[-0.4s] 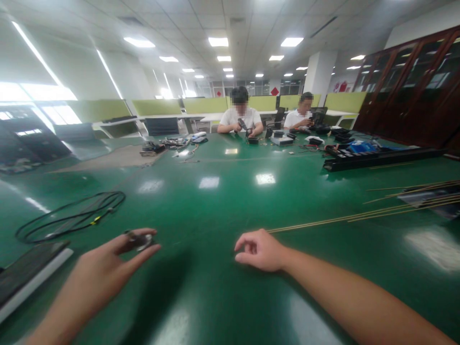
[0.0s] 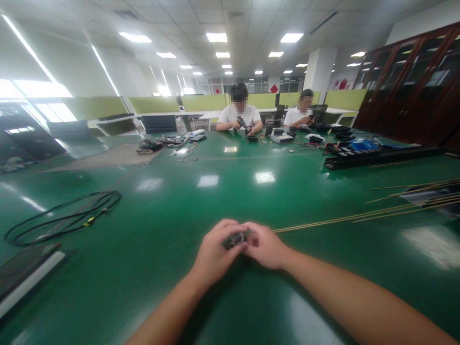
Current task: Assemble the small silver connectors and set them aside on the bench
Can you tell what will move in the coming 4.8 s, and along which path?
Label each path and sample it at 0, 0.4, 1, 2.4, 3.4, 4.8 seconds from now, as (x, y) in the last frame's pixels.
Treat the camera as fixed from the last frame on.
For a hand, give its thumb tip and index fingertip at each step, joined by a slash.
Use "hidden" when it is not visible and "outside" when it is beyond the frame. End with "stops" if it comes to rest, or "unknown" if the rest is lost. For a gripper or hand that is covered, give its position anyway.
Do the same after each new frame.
left hand: (242, 241)/(247, 231) (243, 248)/(237, 230) (244, 250)/(235, 241) (238, 242)/(234, 227) (238, 241)/(238, 231) (241, 245)/(240, 234)

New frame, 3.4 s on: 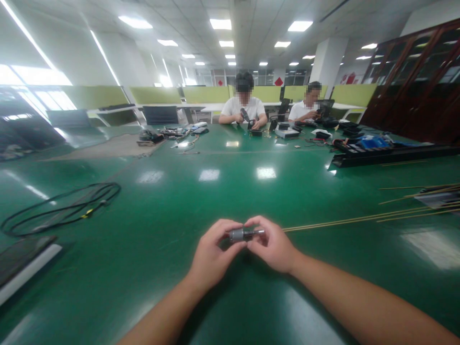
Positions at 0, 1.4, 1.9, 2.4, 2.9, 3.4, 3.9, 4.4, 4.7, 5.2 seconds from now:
small silver connector with dark shaft: (243, 234) (245, 237) (244, 236) (243, 236) (243, 236) (241, 234) (240, 233) (237, 231) (236, 230) (231, 225)
left hand: (243, 240)/(243, 230) (246, 244)/(245, 232) (245, 243)/(244, 231) (245, 242)/(244, 231) (245, 242)/(243, 231) (244, 241)/(242, 229) (241, 239)/(240, 227) (240, 237)/(238, 224) (239, 236)/(237, 223) (236, 231)/(231, 221)
right hand: (249, 246)/(245, 229) (251, 242)/(249, 238) (251, 241)/(249, 238) (252, 240)/(250, 237) (252, 240)/(251, 238) (251, 237)/(253, 238) (251, 235)/(254, 235) (254, 231)/(257, 234) (255, 229)/(258, 233) (261, 221)/(264, 236)

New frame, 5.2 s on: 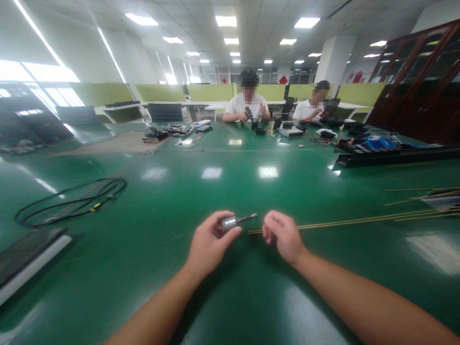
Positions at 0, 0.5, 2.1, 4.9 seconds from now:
small silver connector with dark shaft: (234, 221) (217, 213) hidden hidden
left hand: (240, 227)/(235, 218) (221, 211)/(213, 223) (212, 288)/(224, 258) unknown
right hand: (265, 218)/(267, 233) (266, 215)/(274, 237) (243, 243)/(250, 250) (248, 250)/(243, 245)

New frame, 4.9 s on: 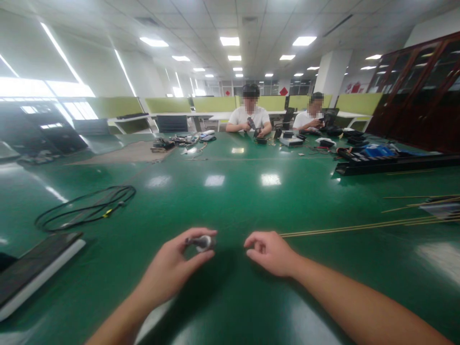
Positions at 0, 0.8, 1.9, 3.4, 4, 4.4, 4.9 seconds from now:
small silver connector with dark shaft: hidden (244, 240) (248, 238) (248, 228) (248, 228) (250, 232) (250, 232)
right hand: (249, 254)/(245, 250) (252, 246)/(249, 225) (251, 248)/(248, 227) (249, 239)/(250, 225) (254, 237)/(256, 224) (253, 240)/(253, 232) (253, 238)/(253, 233)

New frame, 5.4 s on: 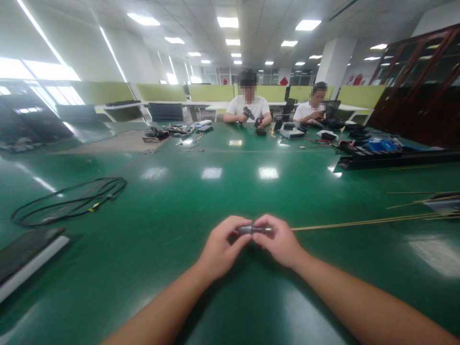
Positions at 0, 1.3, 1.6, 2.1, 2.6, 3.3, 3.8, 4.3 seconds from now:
small silver connector with dark shaft: (250, 230) (248, 227) (247, 227) (245, 225) (241, 224) (239, 223) (237, 222) (233, 217)
left hand: (249, 235)/(252, 225) (247, 232)/(250, 223) (246, 232)/(249, 222) (244, 230)/(247, 221) (242, 228)/(244, 219) (240, 227)/(241, 218) (238, 226)/(239, 217) (233, 220)/(232, 212)
right hand: (253, 235)/(255, 231) (254, 230)/(256, 230) (255, 228)/(256, 230) (255, 227)/(258, 230) (256, 225)/(259, 230) (256, 224)/(260, 230) (256, 227)/(259, 227) (258, 224)/(261, 224)

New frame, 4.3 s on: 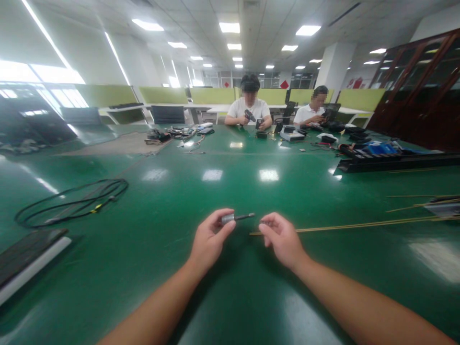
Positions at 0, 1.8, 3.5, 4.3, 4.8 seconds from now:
left hand: (234, 222)/(233, 214) (192, 268)/(196, 235) unknown
right hand: (258, 226)/(261, 226) (251, 245)/(253, 243) (242, 257)/(249, 258) (252, 246)/(248, 220) (251, 252)/(244, 227)

